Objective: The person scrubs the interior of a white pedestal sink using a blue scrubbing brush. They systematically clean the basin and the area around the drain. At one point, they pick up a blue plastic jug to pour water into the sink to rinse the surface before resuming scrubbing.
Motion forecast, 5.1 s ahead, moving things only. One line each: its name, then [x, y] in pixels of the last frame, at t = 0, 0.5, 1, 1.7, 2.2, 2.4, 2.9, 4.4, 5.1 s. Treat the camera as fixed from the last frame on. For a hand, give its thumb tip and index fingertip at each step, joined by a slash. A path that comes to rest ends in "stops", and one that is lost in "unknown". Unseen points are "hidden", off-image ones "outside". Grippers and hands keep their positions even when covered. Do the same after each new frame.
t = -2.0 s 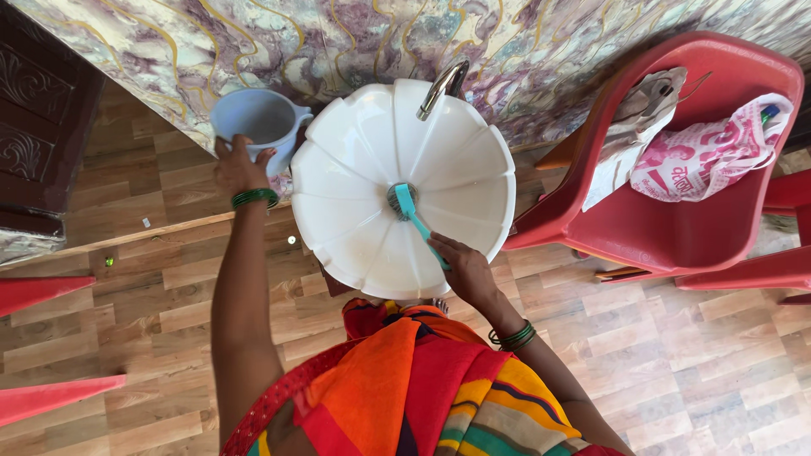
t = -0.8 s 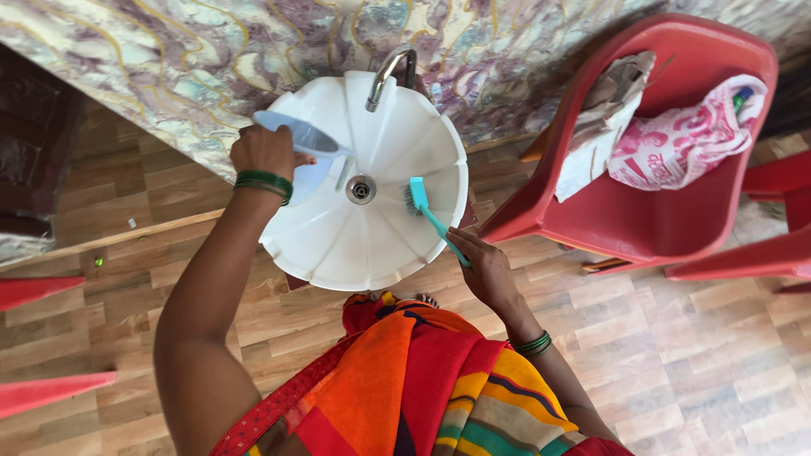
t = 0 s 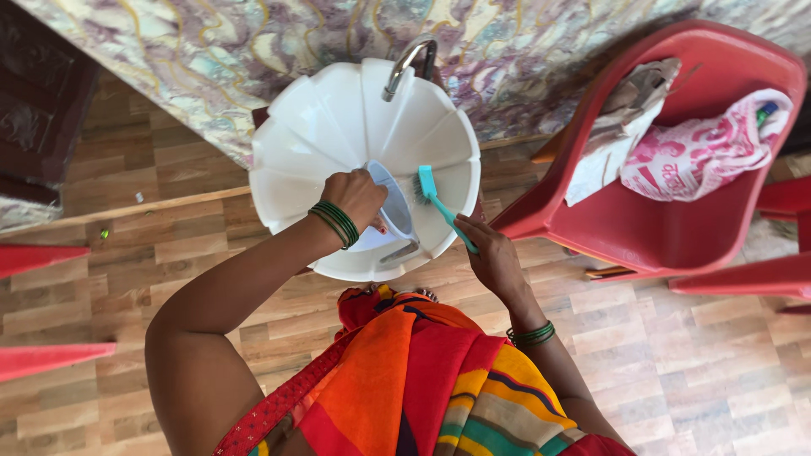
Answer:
light blue plastic jug: [387, 213] [313, 226] [177, 76] [207, 71] [207, 78] [232, 96] stops
turquoise scrubbing brush: [442, 209] [406, 241] [388, 175] [381, 201] [405, 178] [403, 212] [381, 164] [343, 206] [374, 232]
left hand: [382, 226]/[368, 202] [319, 249]/[307, 213] [269, 129]/[230, 109] [259, 121]/[245, 103] [263, 121]/[238, 96] [260, 128]/[234, 105] [364, 185]/[368, 159] [365, 216]/[365, 216] [397, 242]/[396, 242]
right hand: [467, 240]/[456, 219] [441, 259]/[426, 243] [417, 215]/[397, 197] [405, 246]/[392, 227] [428, 212]/[412, 202] [435, 246]/[417, 231] [404, 207]/[390, 189] [383, 236]/[364, 225] [415, 257]/[395, 249]

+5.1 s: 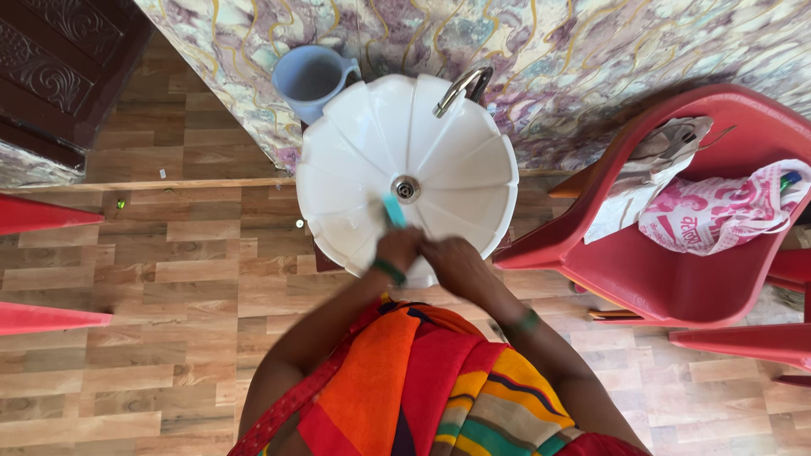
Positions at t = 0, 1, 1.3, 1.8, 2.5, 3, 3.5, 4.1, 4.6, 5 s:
turquoise scrubbing brush: [402, 228] [378, 190] [392, 243] [405, 161] [449, 200] [438, 185] [420, 210] [401, 213] [389, 234] [389, 247]
left hand: [420, 242]/[419, 242] [393, 210]/[393, 211] [407, 265]/[406, 262] [414, 181]/[416, 180] [448, 213]/[457, 209] [441, 202]/[444, 199] [429, 228]/[430, 228] [411, 226]/[411, 227] [408, 248]/[407, 247] [405, 264]/[406, 263]
right hand: [441, 256]/[421, 246] [411, 230]/[399, 220] [428, 283]/[413, 271] [422, 204]/[414, 196] [445, 232]/[440, 223] [445, 223]/[438, 216] [441, 247]/[433, 242] [427, 251]/[418, 241] [427, 269]/[410, 256] [429, 288]/[413, 270]

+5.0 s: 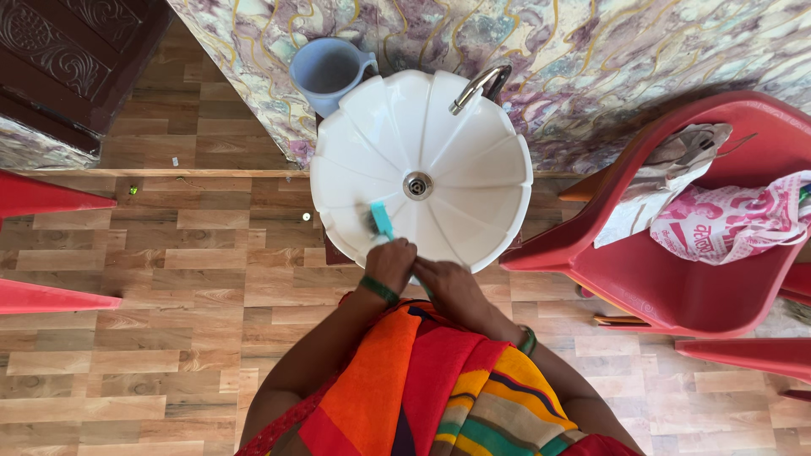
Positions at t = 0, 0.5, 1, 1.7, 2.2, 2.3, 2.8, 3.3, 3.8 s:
turquoise scrubbing brush: [390, 238] [383, 195] [381, 168] [396, 206] [405, 212] [406, 205] [426, 220] [430, 241] [449, 260]
left hand: [406, 256]/[407, 256] [398, 210]/[397, 213] [389, 183]/[391, 185] [407, 218]/[407, 217] [420, 226]/[416, 222] [421, 220]/[417, 217] [440, 238]/[436, 235] [445, 257]/[442, 254] [453, 272]/[453, 263]
right hand: [428, 282]/[413, 262] [417, 242]/[400, 221] [405, 214]/[391, 192] [421, 241]/[409, 229] [427, 246]/[417, 230] [431, 241]/[421, 224] [443, 258]/[435, 244] [449, 278]/[440, 263] [464, 295]/[453, 280]

